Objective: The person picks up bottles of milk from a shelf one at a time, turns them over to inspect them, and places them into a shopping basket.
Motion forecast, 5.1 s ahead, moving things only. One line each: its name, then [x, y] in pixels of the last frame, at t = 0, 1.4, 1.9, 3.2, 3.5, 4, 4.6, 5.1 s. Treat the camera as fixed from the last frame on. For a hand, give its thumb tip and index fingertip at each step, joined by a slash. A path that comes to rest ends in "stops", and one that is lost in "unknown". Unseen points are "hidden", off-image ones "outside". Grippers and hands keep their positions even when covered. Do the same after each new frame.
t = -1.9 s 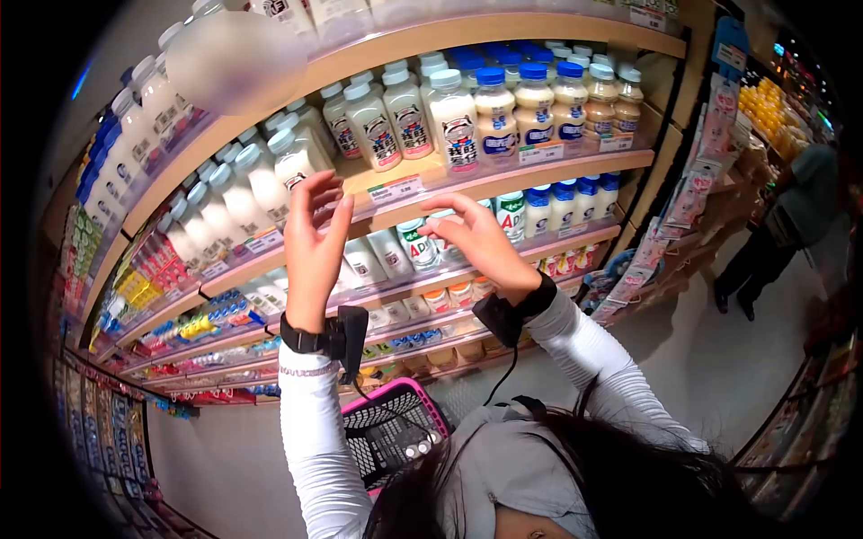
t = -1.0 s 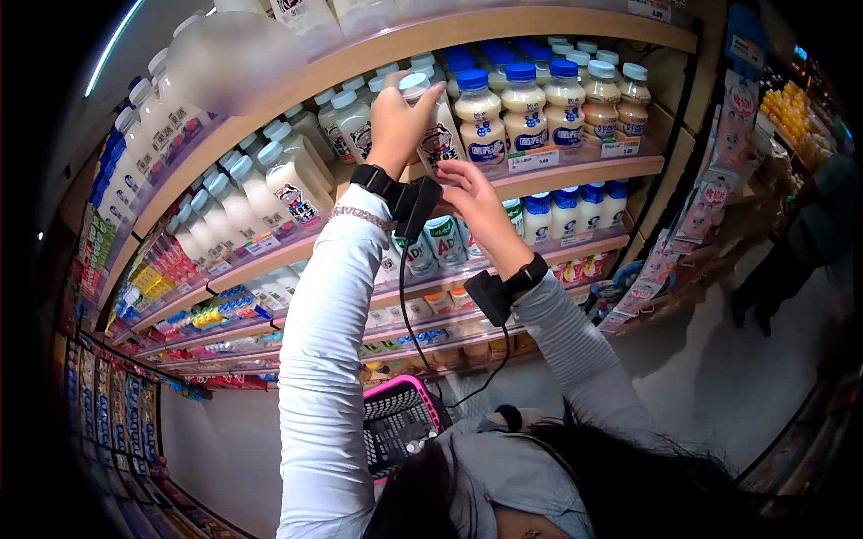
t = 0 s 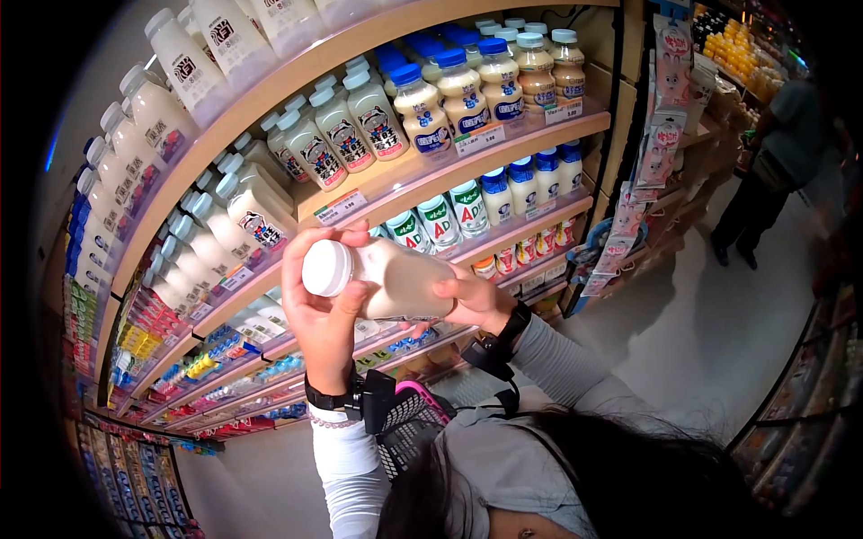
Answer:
white-capped milk bottle with cartoon cow label: [384, 279] [378, 295] [385, 349] [431, 298] [435, 304] [458, 305] [482, 340] [485, 341]
left hand: [360, 281]/[322, 226] [307, 299]/[317, 267] [353, 394]/[339, 328] [410, 312]/[366, 259] [447, 329]/[371, 261] [472, 298]/[425, 269] [483, 311]/[472, 311] [478, 308]/[475, 313]
right hand: [441, 281]/[397, 266] [422, 338]/[413, 267] [422, 301]/[390, 338] [471, 327]/[442, 278] [486, 301]/[438, 300] [492, 295]/[464, 307] [505, 339]/[496, 342] [504, 348]/[498, 340]

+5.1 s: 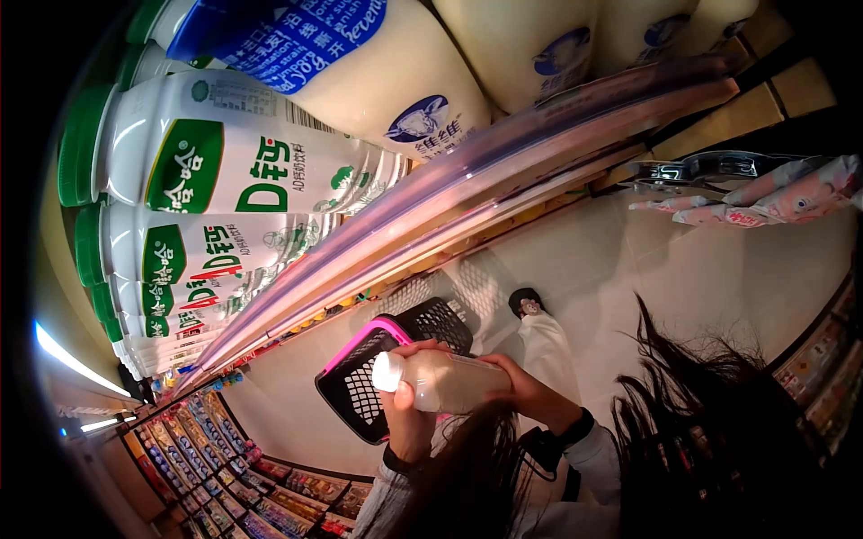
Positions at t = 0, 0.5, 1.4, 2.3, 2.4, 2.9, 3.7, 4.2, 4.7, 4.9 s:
white-capped milk bottle with cartoon cow label: [445, 381] [449, 373] [409, 409] [326, 469] [337, 465] [375, 427] [408, 367] [400, 371] [407, 380] [410, 384]
left hand: [406, 389]/[418, 346] [416, 378]/[420, 340] [372, 434]/[381, 386] [308, 491]/[292, 478] [321, 486]/[309, 476] [362, 438]/[356, 439] [412, 377]/[406, 370] [404, 379]/[400, 373] [352, 424]/[349, 420] [301, 451]/[297, 443]
right hand: [479, 401]/[475, 360] [478, 406]/[480, 346] [465, 446]/[453, 394] [365, 483]/[337, 437] [369, 473]/[343, 437] [386, 429]/[381, 407] [409, 385]/[407, 374] [396, 377]/[403, 371] [330, 408]/[331, 401] [274, 431]/[278, 423]

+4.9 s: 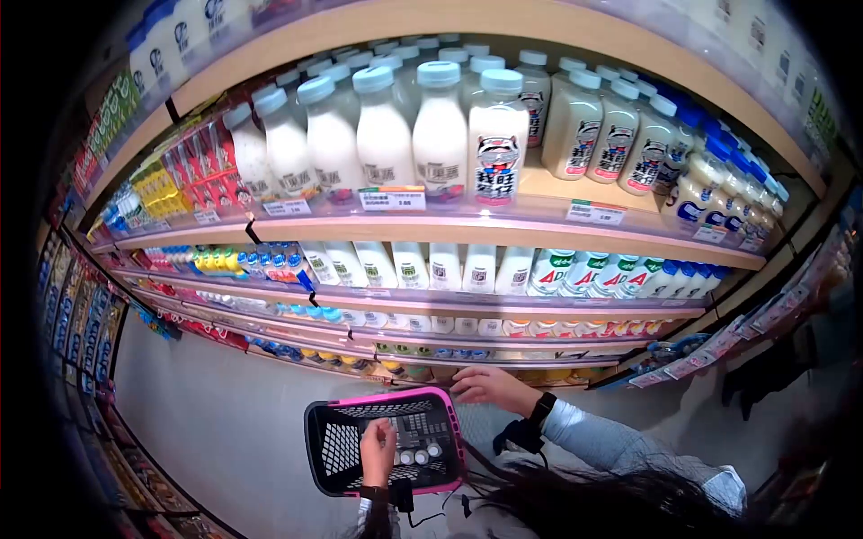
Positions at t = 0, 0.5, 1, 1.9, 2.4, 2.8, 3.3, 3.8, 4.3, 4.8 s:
white-capped milk bottle with cartoon cow label: [498, 141] [498, 141] [495, 149] [532, 306] [417, 381] [352, 404] [298, 460] [273, 480] [267, 475] [285, 490]
left hand: [394, 430]/[388, 422] [547, 290]/[540, 254] [536, 104]/[507, 60] [690, 377]/[564, 378] outside/[398, 340] [231, 426]/[286, 375] [189, 479]/[219, 409] [199, 497]/[208, 474] [199, 497]/[206, 472] [217, 532]/[219, 486]
right hand: [466, 380]/[457, 381] [641, 295]/[622, 286] [566, 191]/[551, 153] [638, 293]/[572, 263] [510, 369]/[442, 420] [436, 446]/[369, 437] [355, 497]/[325, 491] [306, 469]/[284, 500] [284, 482]/[276, 461] [300, 479]/[283, 497]

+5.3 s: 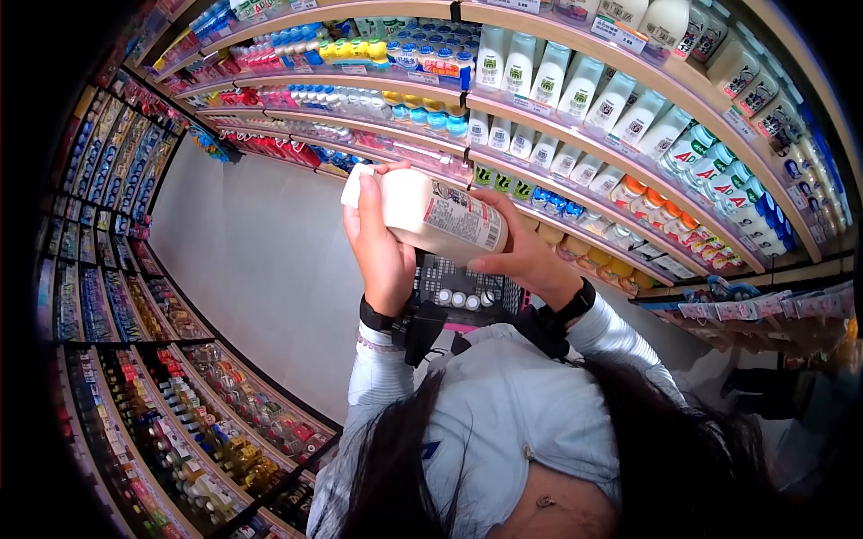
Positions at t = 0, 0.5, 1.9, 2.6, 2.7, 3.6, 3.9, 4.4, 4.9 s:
white-capped milk bottle with cartoon cow label: [431, 216] [466, 204] [430, 263] [435, 279] [435, 278] [440, 289] stops
left hand: [354, 180]/[386, 165] [371, 156]/[406, 126] [432, 280]/[429, 268] [431, 296]/[432, 289] [432, 295]/[432, 288] [454, 259]/[451, 253] [501, 203]/[498, 195] [736, 102]/[730, 84] [715, 48]/[696, 15]
right hand: [475, 268]/[468, 196] [533, 205]/[472, 209] [436, 268]/[434, 272] [437, 274]/[431, 287] [437, 275]/[432, 287] [536, 228]/[524, 232] [636, 204]/[625, 202] [781, 135]/[773, 121] [712, 10]/[707, 1]

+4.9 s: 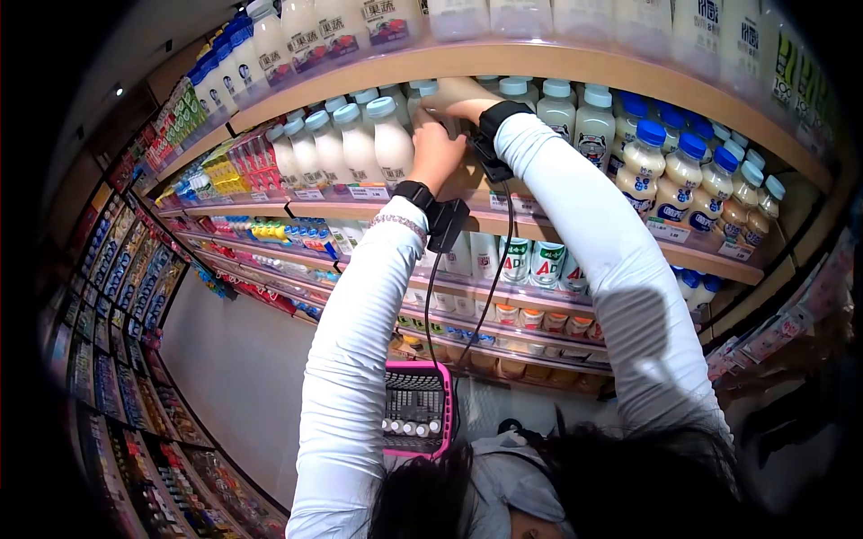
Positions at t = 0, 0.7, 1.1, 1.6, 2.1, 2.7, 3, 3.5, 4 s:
white-capped milk bottle with cartoon cow label: [437, 117] [441, 121] [464, 133] [528, 234] [503, 304] [483, 274] [499, 284] [564, 307] [544, 382]
left hand: [462, 137]/[433, 116] [472, 146]/[428, 116] [483, 166]/[438, 124] [416, 223]/[474, 209] [431, 306]/[463, 276] [468, 338]/[399, 286] [501, 333]/[430, 314] [494, 377]/[503, 289] [488, 378]/[529, 383]
right hand: [422, 104]/[433, 91] [420, 101]/[431, 73] [457, 118]/[467, 93] [563, 244]/[581, 196] [537, 333]/[553, 277] [515, 320]/[517, 246] [526, 326]/[513, 261] [567, 353]/[579, 290] [499, 439]/[586, 369]

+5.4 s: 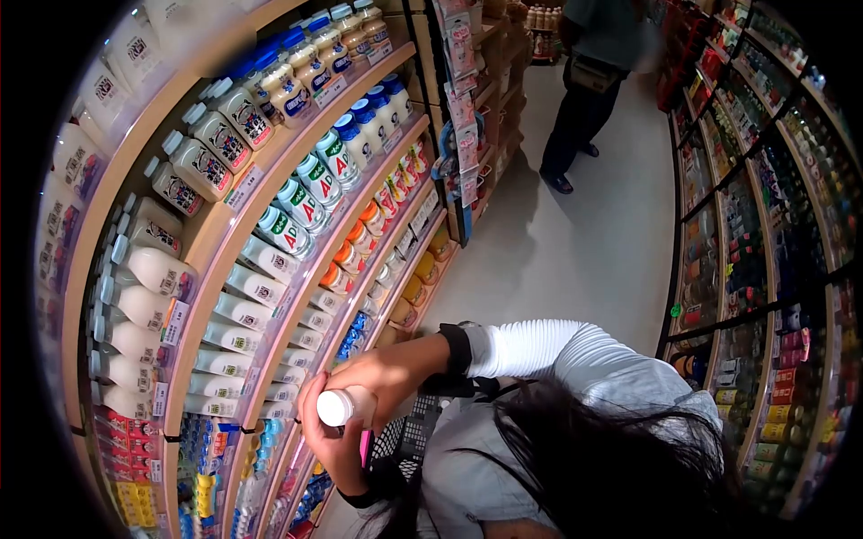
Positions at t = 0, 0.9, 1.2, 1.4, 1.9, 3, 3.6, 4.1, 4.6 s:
white-capped milk bottle with cartoon cow label: [349, 407] [378, 410] [418, 410] [426, 412] [410, 413] [419, 402] [427, 405] stops
left hand: [357, 412]/[323, 380] [393, 415]/[362, 406] [423, 410]/[403, 407] [427, 410]/[412, 408] [415, 414]/[404, 414] [426, 405]/[421, 401] [413, 432]/[405, 432] [332, 409]/[323, 404] [202, 229]/[186, 219]
right hand: [383, 431]/[336, 406] [402, 426]/[365, 407] [433, 418]/[409, 408] [437, 415]/[417, 412] [414, 408]/[410, 406] [415, 399]/[421, 402] [397, 386]/[401, 390] [358, 311]/[357, 316] [279, 166]/[272, 166]

